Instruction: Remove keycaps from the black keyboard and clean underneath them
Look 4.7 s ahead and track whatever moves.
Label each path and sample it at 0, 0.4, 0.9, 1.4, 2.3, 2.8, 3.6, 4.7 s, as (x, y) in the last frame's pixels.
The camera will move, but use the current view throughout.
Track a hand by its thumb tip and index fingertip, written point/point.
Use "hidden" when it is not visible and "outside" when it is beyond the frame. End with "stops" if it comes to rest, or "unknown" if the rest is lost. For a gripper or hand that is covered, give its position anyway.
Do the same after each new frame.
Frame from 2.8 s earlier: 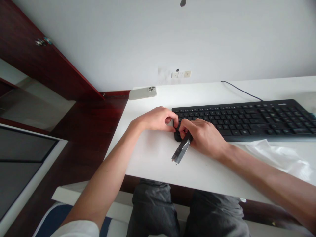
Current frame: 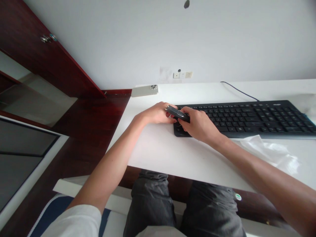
dark grey keycap puller with wire loop: (178, 114) (181, 113) (180, 113) (189, 108) (191, 136) (202, 133) (182, 123) (201, 125)
left hand: (174, 121)/(169, 118) (174, 122)/(169, 119) (173, 122)/(169, 120) (176, 121)/(175, 121) (178, 114)/(174, 115) (181, 111)/(176, 114) (175, 125)/(178, 122) (174, 126)/(179, 124)
right hand: (182, 120)/(180, 119) (181, 118)/(181, 120) (181, 119)/(182, 120) (180, 113)/(182, 117) (185, 123)/(186, 121) (186, 124)/(176, 122) (185, 125)/(188, 130) (195, 127)/(194, 130)

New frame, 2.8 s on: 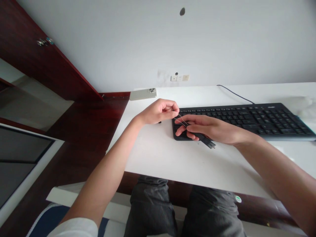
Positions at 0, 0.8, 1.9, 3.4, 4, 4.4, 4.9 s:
dark grey keycap puller with wire loop: (201, 137) (180, 126) (199, 128) (199, 128) (200, 117) (201, 120) (192, 128)
left hand: (180, 115)/(174, 117) (174, 129)/(177, 126) (173, 130)/(177, 127) (175, 130)/(179, 127) stops
right hand: (185, 128)/(175, 126) (184, 129)/(187, 133) (194, 130)/(193, 134) (195, 130)/(190, 135) (199, 118)/(195, 121) (198, 123)/(193, 123) (191, 128)/(191, 129)

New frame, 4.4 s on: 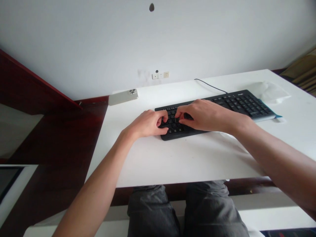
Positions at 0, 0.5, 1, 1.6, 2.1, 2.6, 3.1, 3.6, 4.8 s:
dark grey keycap puller with wire loop: (185, 117) (178, 126) hidden hidden hidden hidden hidden hidden (187, 128)
right hand: (182, 120)/(178, 121) (177, 126)/(177, 127) (178, 127)/(178, 129) (178, 128)/(179, 131) (174, 132)/(176, 135) (178, 128)/(178, 131) (177, 127)/(179, 130) (175, 128)/(176, 126) (168, 120)/(171, 124)

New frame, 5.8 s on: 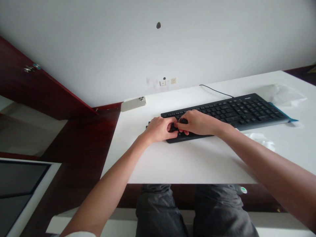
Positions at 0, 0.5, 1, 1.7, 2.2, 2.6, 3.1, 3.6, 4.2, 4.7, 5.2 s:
dark grey keycap puller with wire loop: (184, 122) (183, 120) (182, 122) (191, 129) (191, 129) (192, 129) (195, 121) (197, 120) stops
left hand: (175, 132)/(174, 129) (178, 130)/(176, 127) (175, 132)/(175, 128) (175, 132)/(175, 128) (174, 131)/(174, 127) (175, 131)/(174, 127) (175, 130)/(173, 127) (174, 128)/(174, 127) (174, 130)/(176, 129) (171, 131)/(172, 129) (158, 121)/(159, 120)
right hand: (178, 126)/(187, 133) (178, 125)/(186, 133) (177, 126)/(184, 135) (172, 126)/(179, 133) (172, 126)/(179, 132) (172, 123)/(179, 130) (176, 117)/(181, 124) (177, 115)/(182, 121) stops

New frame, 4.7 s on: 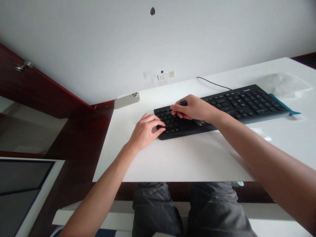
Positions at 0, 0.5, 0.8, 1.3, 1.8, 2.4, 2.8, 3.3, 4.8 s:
dark grey keycap puller with wire loop: (191, 115) (191, 115) (190, 115) (176, 116) (180, 107) (178, 113) (178, 116) (177, 119) (170, 115)
black keycap: hidden (151, 115) (150, 119) (153, 122) hidden hidden hidden hidden hidden
left hand: (164, 129)/(165, 126) (150, 118)/(151, 117) (149, 120)/(152, 119) (149, 120)/(154, 121) (157, 123)/(160, 126) (163, 126)/(164, 120) (162, 125)/(165, 118) (162, 124)/(166, 110) (162, 125)/(163, 122)
right hand: (168, 109)/(176, 115) (169, 109)/(175, 116) (167, 110)/(174, 115) (165, 123)/(167, 128) (169, 111)/(171, 113) (171, 118)/(173, 115) (171, 118)/(173, 121) (174, 120)/(177, 127) (169, 121)/(172, 127)

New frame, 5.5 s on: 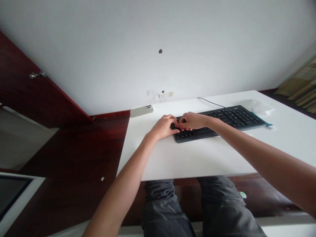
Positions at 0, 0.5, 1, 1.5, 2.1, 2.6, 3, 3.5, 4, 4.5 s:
right hand: (179, 127)/(184, 131) (181, 125)/(186, 131) (180, 124)/(182, 127) (182, 124)/(182, 127) (180, 122)/(185, 128) (182, 121)/(186, 127) (184, 120)/(187, 126) (181, 122)/(185, 126) (183, 124)/(185, 131) (180, 124)/(181, 128)

